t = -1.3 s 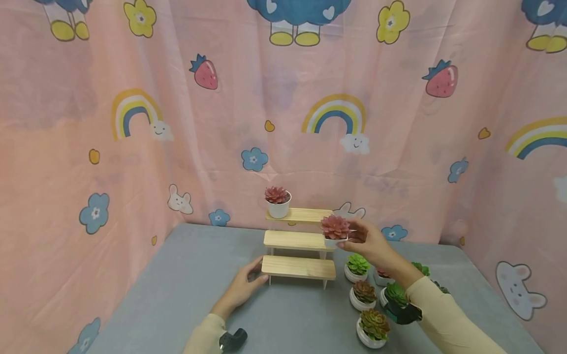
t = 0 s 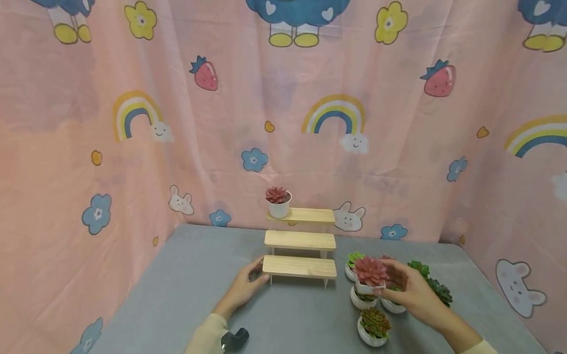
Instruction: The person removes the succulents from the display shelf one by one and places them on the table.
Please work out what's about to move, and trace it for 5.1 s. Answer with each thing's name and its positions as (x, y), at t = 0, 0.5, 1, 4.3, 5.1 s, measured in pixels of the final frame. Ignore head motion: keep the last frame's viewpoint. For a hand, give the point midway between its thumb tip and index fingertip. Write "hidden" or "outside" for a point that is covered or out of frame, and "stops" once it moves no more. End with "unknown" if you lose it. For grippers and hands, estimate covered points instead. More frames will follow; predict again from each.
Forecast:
pink succulent in angular white pot: (370, 276) (375, 289) (389, 302) (412, 327) (412, 327)
right hand: (379, 271) (385, 283) (399, 296) (434, 307) (419, 282)

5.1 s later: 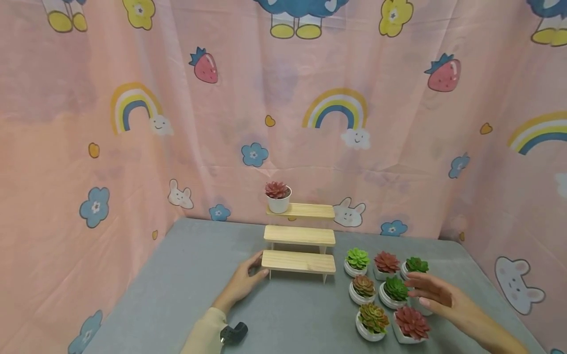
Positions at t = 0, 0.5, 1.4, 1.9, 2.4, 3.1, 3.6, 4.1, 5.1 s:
right hand: (418, 279) (395, 264) (350, 245) (328, 233) (319, 217) (302, 195) (292, 190) (288, 189) (288, 195)

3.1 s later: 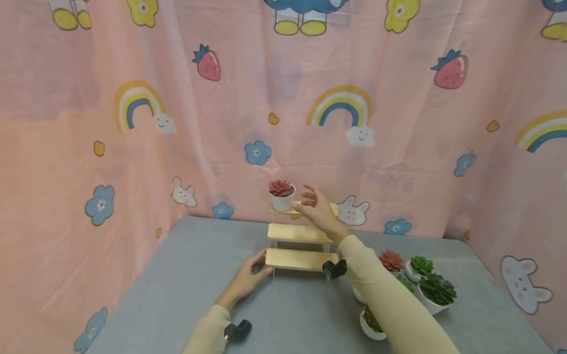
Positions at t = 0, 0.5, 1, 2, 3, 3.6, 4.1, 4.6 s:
red succulent in round white pot: (282, 195) (282, 195) (282, 195) (286, 199) (308, 210) (336, 226) (373, 250) (395, 265)
right hand: (306, 194) (296, 189) (291, 187) (292, 193) (315, 204) (344, 219) (380, 239) (401, 254)

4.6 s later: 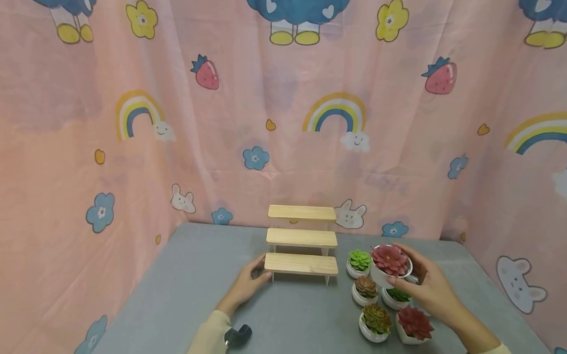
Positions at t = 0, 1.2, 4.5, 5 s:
red succulent in round white pot: (391, 265) (437, 292) (457, 330) (458, 329)
right hand: (396, 255) (444, 281) (462, 321) unknown

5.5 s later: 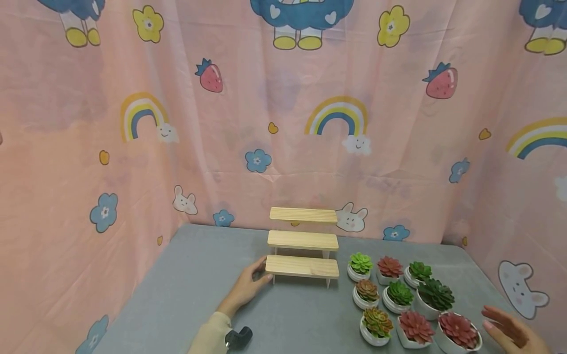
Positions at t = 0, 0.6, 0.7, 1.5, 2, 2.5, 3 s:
right hand: (489, 309) (485, 284) (481, 282) (432, 257) (399, 245) (374, 237) unknown

